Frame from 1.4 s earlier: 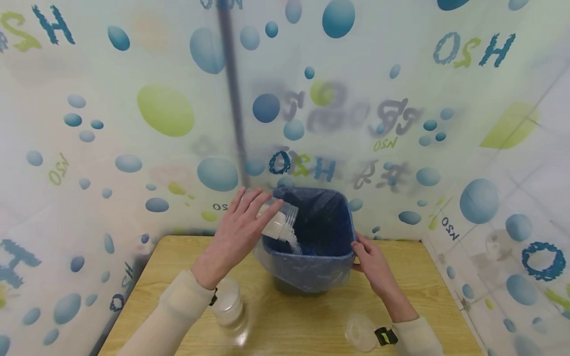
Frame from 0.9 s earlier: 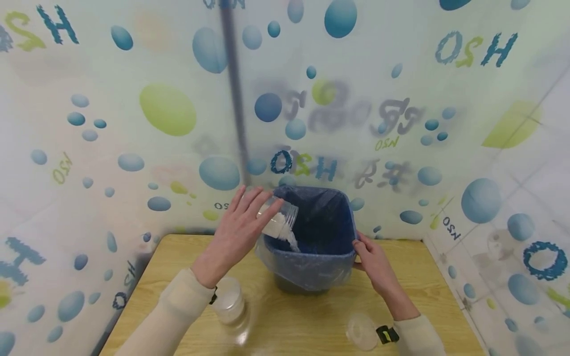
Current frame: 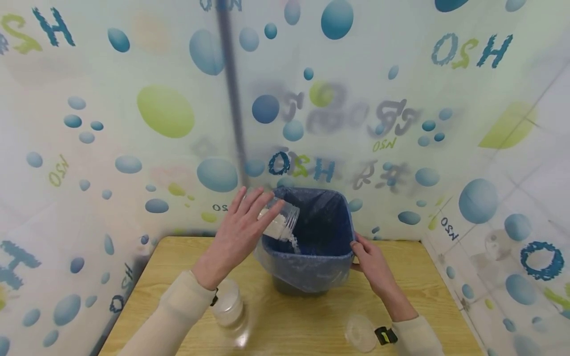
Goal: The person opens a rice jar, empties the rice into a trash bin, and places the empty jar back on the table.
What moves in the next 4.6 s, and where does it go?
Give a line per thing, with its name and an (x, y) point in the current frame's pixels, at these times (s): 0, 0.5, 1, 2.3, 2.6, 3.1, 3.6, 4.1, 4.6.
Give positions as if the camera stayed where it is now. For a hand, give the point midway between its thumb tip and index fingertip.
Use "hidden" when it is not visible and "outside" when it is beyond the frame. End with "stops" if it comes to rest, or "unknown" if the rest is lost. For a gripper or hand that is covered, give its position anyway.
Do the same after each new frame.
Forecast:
open clear plastic jar: (278, 218) (278, 218) (279, 216) (283, 220) (283, 220) (290, 223) (295, 220) (297, 215) (298, 222)
left hand: (266, 210) (266, 210) (264, 210) (267, 210) (267, 210) (274, 215) (285, 213) stops

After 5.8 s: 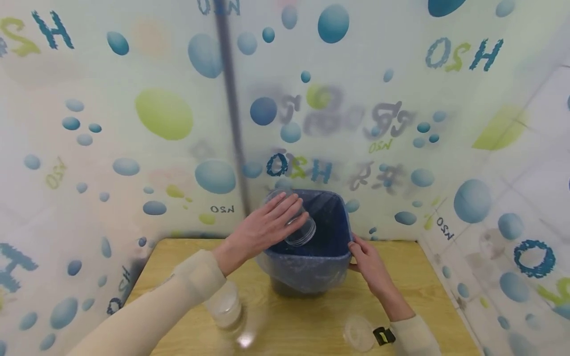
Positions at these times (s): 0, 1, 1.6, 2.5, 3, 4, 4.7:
open clear plastic jar: (295, 222) (276, 217) (271, 221) (240, 237) (235, 250) (261, 309) (276, 323)
left hand: (286, 215) (266, 215) (256, 223) (236, 240) (233, 252) (260, 313) (271, 329)
right hand: (344, 237) (343, 236) (343, 236) (348, 235) (353, 239) (366, 250) (366, 267)

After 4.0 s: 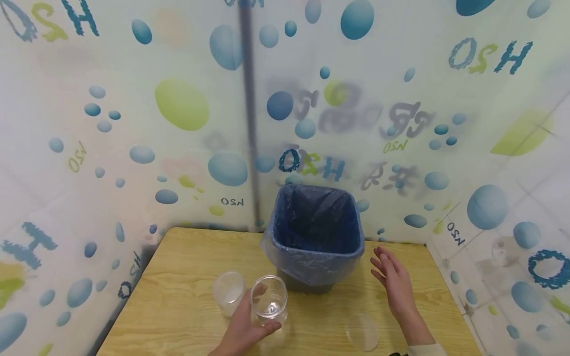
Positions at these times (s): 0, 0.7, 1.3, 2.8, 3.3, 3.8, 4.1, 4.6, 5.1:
open clear plastic jar: (269, 302) (282, 317) stops
lidded clear jar of rice: (230, 295) (230, 295) (230, 295) (230, 295) (231, 293) (230, 291) (226, 282) (241, 280) (266, 276)
translucent screw lid: (229, 288) (229, 288) (229, 288) (229, 288) (229, 286) (230, 284) (227, 274) (245, 273) (274, 270)
left hand: (267, 306) (277, 322) (270, 322) (214, 289) (225, 299) (225, 296) (224, 285) (237, 284) (258, 278)
right hand: (376, 250) (374, 267) (379, 267) (386, 265) (378, 276) (377, 277) (379, 276) (385, 270) (389, 257)

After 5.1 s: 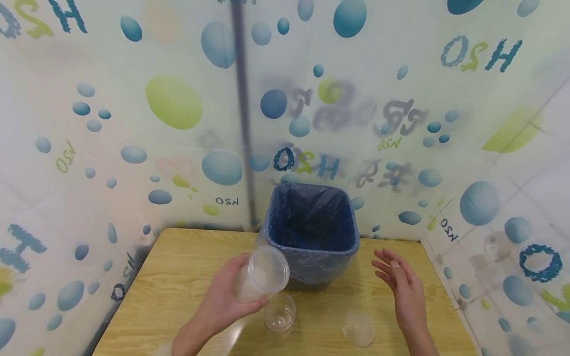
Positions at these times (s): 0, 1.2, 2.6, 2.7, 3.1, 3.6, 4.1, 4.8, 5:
lidded clear jar of rice: (261, 276) (294, 289) (294, 285) (294, 285) (293, 287) (291, 289) (288, 294) (297, 289) (297, 288)
translucent screw lid: (269, 269) (309, 284) (316, 281) (316, 281) (315, 281) (313, 284) (309, 291) (320, 284) (320, 283)
left hand: (254, 278) (287, 289) (286, 287) (286, 286) (286, 287) (284, 291) (287, 295) (292, 289) (292, 289)
right hand: (384, 254) (322, 266) (305, 273) (305, 272) (303, 273) (301, 280) (298, 293) (312, 267) (309, 270)

